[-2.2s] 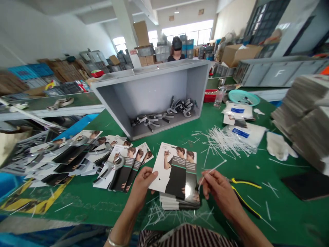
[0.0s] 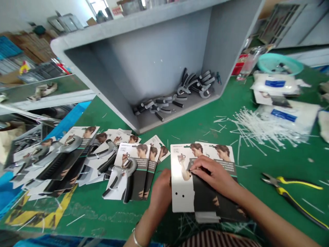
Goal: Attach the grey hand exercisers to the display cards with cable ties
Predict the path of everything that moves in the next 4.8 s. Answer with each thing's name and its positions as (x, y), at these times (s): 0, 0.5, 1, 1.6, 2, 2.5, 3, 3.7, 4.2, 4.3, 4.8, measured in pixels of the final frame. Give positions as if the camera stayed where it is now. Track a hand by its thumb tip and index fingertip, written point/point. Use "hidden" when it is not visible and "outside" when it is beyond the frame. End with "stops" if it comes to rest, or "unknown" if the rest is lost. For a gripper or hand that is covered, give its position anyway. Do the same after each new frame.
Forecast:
printed display card: (190, 178) (194, 182) (196, 183) (196, 184) (198, 178) (207, 180) (206, 181) (211, 185) (211, 188) (208, 188) (209, 190)
white cable tie: (194, 169) (200, 170) (200, 171) (199, 176) hidden hidden hidden hidden hidden hidden hidden
white cable tie: hidden hidden hidden hidden hidden hidden (256, 145) (211, 167) (197, 160) (201, 160) (203, 160)
left hand: (179, 181)/(182, 179) (182, 177)/(183, 174) (189, 185)/(187, 190) (186, 173)/(183, 166) (196, 176)/(189, 163) (196, 192)/(191, 183) (182, 171)/(180, 164) (185, 161)/(187, 161) (190, 162)/(191, 161) (187, 161)/(190, 163) (186, 175)/(187, 177)
right hand: (194, 170)/(192, 172) (199, 171)/(196, 173) (202, 170)/(197, 172) (199, 177)/(197, 179) (241, 157)/(237, 157) (242, 154)/(243, 153) (256, 151)/(255, 154) (203, 163)/(200, 160) (195, 167)/(192, 167) (195, 166)/(193, 166) (198, 165)/(196, 164)

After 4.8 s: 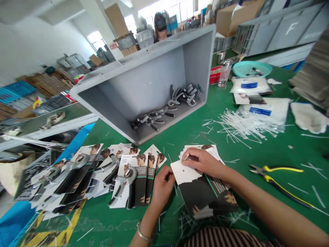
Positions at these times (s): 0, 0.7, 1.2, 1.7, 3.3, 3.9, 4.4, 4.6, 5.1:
printed display card: (196, 184) (195, 189) (196, 191) (194, 191) (198, 165) (207, 188) (196, 179) stops
grey hand exerciser: hidden hidden hidden hidden (173, 122) (170, 137) (175, 161) (173, 159) (188, 161)
white cable tie: (187, 158) (184, 165) (187, 168) (186, 176) hidden (199, 201) stops
left hand: (177, 175)/(178, 176) (183, 180)/(186, 173) (183, 183)/(185, 177) (172, 175)/(172, 166) (170, 120)/(168, 117) (167, 140)/(162, 137) (165, 163)/(161, 158) (168, 165)/(162, 158) (180, 175)/(180, 165)
right hand: (184, 163)/(183, 162) (184, 167)/(182, 168) (187, 170)/(183, 171) (185, 179)/(185, 180) (215, 172)/(207, 165) (214, 159)/(204, 156) (217, 166)/(207, 151) (210, 172)/(200, 162) (197, 172)/(200, 177)

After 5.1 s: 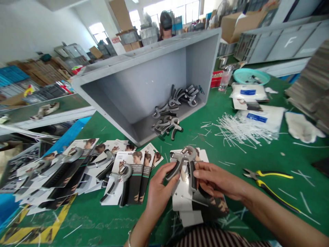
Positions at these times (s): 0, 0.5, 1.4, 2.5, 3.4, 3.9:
printed display card: (191, 180) (192, 180) (199, 182) stops
grey hand exerciser: (185, 162) (190, 174) (197, 175) (198, 176) (198, 176) (197, 180)
left hand: (177, 175)/(177, 165) (177, 192)/(171, 173) (181, 167)/(185, 162) (199, 172)/(201, 173) (203, 173)/(203, 176) (201, 206)/(194, 190)
right hand: (194, 173)/(197, 178) (220, 163)/(211, 155) (210, 191)/(203, 182) (202, 180)/(202, 186) (204, 174)/(200, 170) (206, 181)/(203, 181)

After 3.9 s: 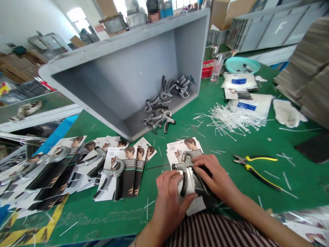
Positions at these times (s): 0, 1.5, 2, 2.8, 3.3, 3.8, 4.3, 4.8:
printed display card: (189, 172) (189, 170) (192, 170) (191, 169) (191, 169) (190, 169) (193, 169) (197, 163)
grey hand exerciser: (188, 169) (192, 167) (195, 164) (195, 164) (195, 164) (195, 163) (196, 162) (195, 159)
white cable tie: hidden (186, 187) (194, 181) (196, 185) (197, 185) (194, 185) (198, 185) (196, 177)
left hand: (192, 192)/(185, 178) (184, 187)/(187, 188) (190, 183)/(190, 182) (194, 189)/(195, 184) (193, 185)/(194, 185) (193, 187)/(194, 192) (194, 188)/(192, 181) (188, 181)/(189, 172)
right hand: (197, 169)/(193, 169) (196, 189)/(189, 191) (201, 181)/(204, 184) (199, 183)/(203, 186) (200, 185)/(205, 190) (196, 188)/(196, 187) (203, 184)/(204, 188) (203, 176)/(203, 179)

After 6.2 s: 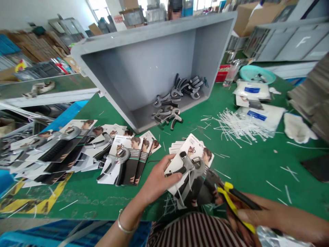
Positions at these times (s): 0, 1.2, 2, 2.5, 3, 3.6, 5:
printed display card: (189, 167) (193, 157) (201, 169) (117, 147) (101, 148) stops
grey hand exerciser: (192, 169) (194, 157) (204, 170) (117, 141) (103, 145) stops
yellow and black cutting pliers: hidden (211, 191) (203, 192) (243, 172) (250, 170) stops
printed display card: (194, 175) (194, 175) (194, 175) (194, 175) (194, 175) (196, 168) (184, 167)
white cable tie: hidden hidden hidden hidden hidden (228, 153) (206, 176)
left hand: (181, 174)/(179, 158) (181, 160)/(180, 148) (189, 168)/(192, 155) (114, 147)/(113, 142) unknown

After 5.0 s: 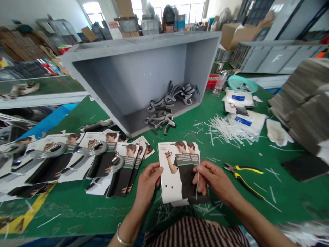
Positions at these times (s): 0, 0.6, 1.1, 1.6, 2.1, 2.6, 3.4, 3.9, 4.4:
printed display card: (177, 172) (166, 169) (167, 166) (171, 162) (172, 168) (172, 171) (174, 173) (179, 181) (170, 183)
white cable tie: (198, 180) (176, 155) (180, 154) (180, 161) (179, 158) (179, 159) (176, 162) (179, 167) (173, 171)
left hand: (163, 167)/(163, 164) (150, 167)/(154, 164) (152, 160)/(158, 161) (150, 157)/(156, 153) (167, 166)/(169, 162) (165, 185)/(173, 177) (169, 177)/(174, 172) (172, 186)/(179, 184) unknown
right hand: (197, 166)/(195, 170) (173, 156)/(172, 157) (178, 155)/(176, 154) (173, 161)/(170, 161) (174, 161)/(171, 162) (176, 160)/(174, 161) (178, 160)/(175, 161) (180, 166)/(176, 169) (174, 170)/(171, 172)

